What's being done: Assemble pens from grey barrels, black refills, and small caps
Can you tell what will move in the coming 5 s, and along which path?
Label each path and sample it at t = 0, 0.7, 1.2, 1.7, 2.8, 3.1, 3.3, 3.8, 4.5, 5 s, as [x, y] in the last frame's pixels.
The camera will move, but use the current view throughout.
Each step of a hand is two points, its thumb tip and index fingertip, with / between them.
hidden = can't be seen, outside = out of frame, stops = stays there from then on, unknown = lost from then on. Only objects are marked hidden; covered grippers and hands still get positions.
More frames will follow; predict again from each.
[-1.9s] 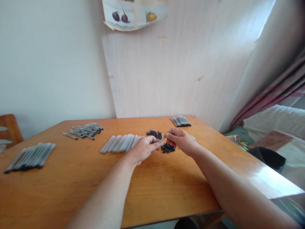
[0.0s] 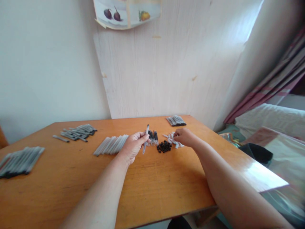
grey pen with black tip: [146, 139] [144, 138] [144, 138] [144, 137] [138, 133] [139, 133] [140, 134] stops
left hand: [150, 135]/[149, 138] [148, 134]/[148, 136] [148, 134]/[148, 137] [148, 134]/[148, 137] [139, 130]/[137, 132] [139, 130]/[138, 132] [140, 131]/[139, 133] [144, 132]/[142, 133] stops
right hand: [176, 140]/[175, 141] [179, 141]/[178, 139] [178, 141]/[179, 141] [179, 140]/[181, 140] [153, 146]/[153, 147] [152, 146]/[153, 147] [152, 146]/[153, 148] [152, 145]/[153, 146] [153, 143]/[155, 146] [154, 143]/[155, 145]

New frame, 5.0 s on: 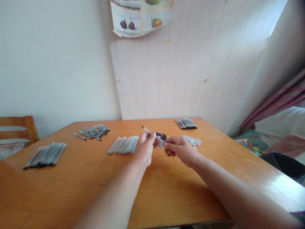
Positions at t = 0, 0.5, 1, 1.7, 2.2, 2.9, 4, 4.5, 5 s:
grey pen with black tip: [152, 135] [153, 135] [156, 136] [156, 136] [160, 138] [162, 132] [156, 135] [184, 121] [189, 121]
left hand: [156, 133]/[154, 136] [157, 133]/[155, 136] [159, 134]/[157, 135] [157, 133]/[156, 133] [161, 141]/[163, 138] [155, 139]/[149, 128] [146, 130]/[146, 132] [160, 140]/[160, 138] [163, 146]/[163, 146]
right hand: [164, 145]/[166, 147] [164, 145]/[165, 147] [165, 142]/[168, 148] [166, 142]/[167, 148] [173, 134]/[171, 135] [176, 131]/[177, 136] [172, 140]/[172, 143] [189, 125]/[189, 130] [194, 124]/[195, 128]

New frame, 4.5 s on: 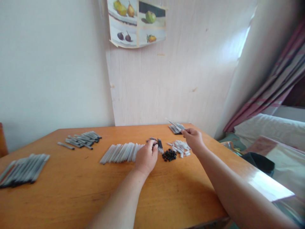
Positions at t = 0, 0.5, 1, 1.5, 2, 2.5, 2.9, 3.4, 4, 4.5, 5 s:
left hand: [156, 147]/[156, 144] [159, 152]/[159, 152] stops

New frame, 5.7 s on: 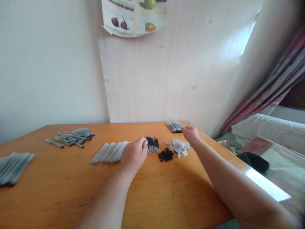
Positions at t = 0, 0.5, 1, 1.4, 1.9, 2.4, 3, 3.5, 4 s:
empty grey pen barrel: hidden [139, 153] [140, 150] [142, 151] [150, 146] [151, 144] [150, 143] [144, 146] [143, 147]
left hand: [146, 143]/[146, 144] [132, 140]/[132, 141] [139, 154]/[138, 154] [140, 155]/[137, 156] [145, 152]/[143, 154] [151, 145]/[150, 144] [146, 138]/[146, 140] stops
right hand: [183, 130]/[183, 134] [168, 139]/[172, 147] [168, 141]/[172, 149] [167, 141]/[170, 148] [167, 143]/[163, 136] [162, 148]/[159, 148] [168, 140]/[165, 141] [172, 142]/[171, 143] [156, 151]/[159, 150]

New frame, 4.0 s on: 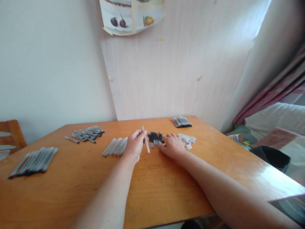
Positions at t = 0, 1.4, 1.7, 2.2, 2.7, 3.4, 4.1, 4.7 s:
empty grey pen barrel: [146, 140] [146, 141] [146, 141] [148, 144] [153, 144] [155, 144] [153, 149] [153, 147]
black ink refill: hidden hidden hidden [168, 135] [171, 129] [168, 133] hidden hidden
left hand: [148, 132]/[147, 134] [148, 132]/[148, 135] [148, 133]/[148, 136] [151, 136]/[151, 138] [158, 143]/[161, 142] [160, 144]/[162, 146] stops
right hand: [160, 145]/[163, 144] [163, 142]/[165, 144] [163, 141]/[166, 145] [175, 128]/[175, 130] [184, 120]/[183, 123] [176, 124]/[177, 127] [163, 138]/[163, 140] [170, 134]/[168, 134]

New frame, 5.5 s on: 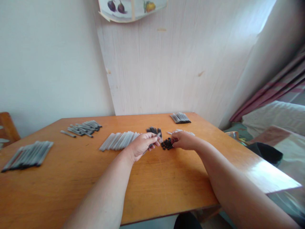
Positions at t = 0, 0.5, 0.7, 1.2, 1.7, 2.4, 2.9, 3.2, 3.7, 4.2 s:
small black tip cap: hidden hidden [169, 134] [166, 134] [164, 134] [163, 136] [163, 136] [163, 137] stops
left hand: [159, 139]/[160, 141] [159, 139]/[160, 140] [159, 139]/[161, 140] [161, 141]/[163, 142] [161, 141]/[162, 143] [162, 141]/[163, 143] [161, 142]/[163, 143] [162, 142]/[164, 143] [163, 142]/[164, 143] [165, 143]/[165, 145]
right hand: [176, 145]/[174, 146] [172, 139]/[172, 138] [169, 135]/[171, 134] [167, 134]/[167, 133] [166, 135]/[167, 133] [164, 136]/[165, 135] [164, 136]/[164, 137] [165, 137]/[165, 138] [165, 137]/[166, 139] [163, 135]/[169, 143]

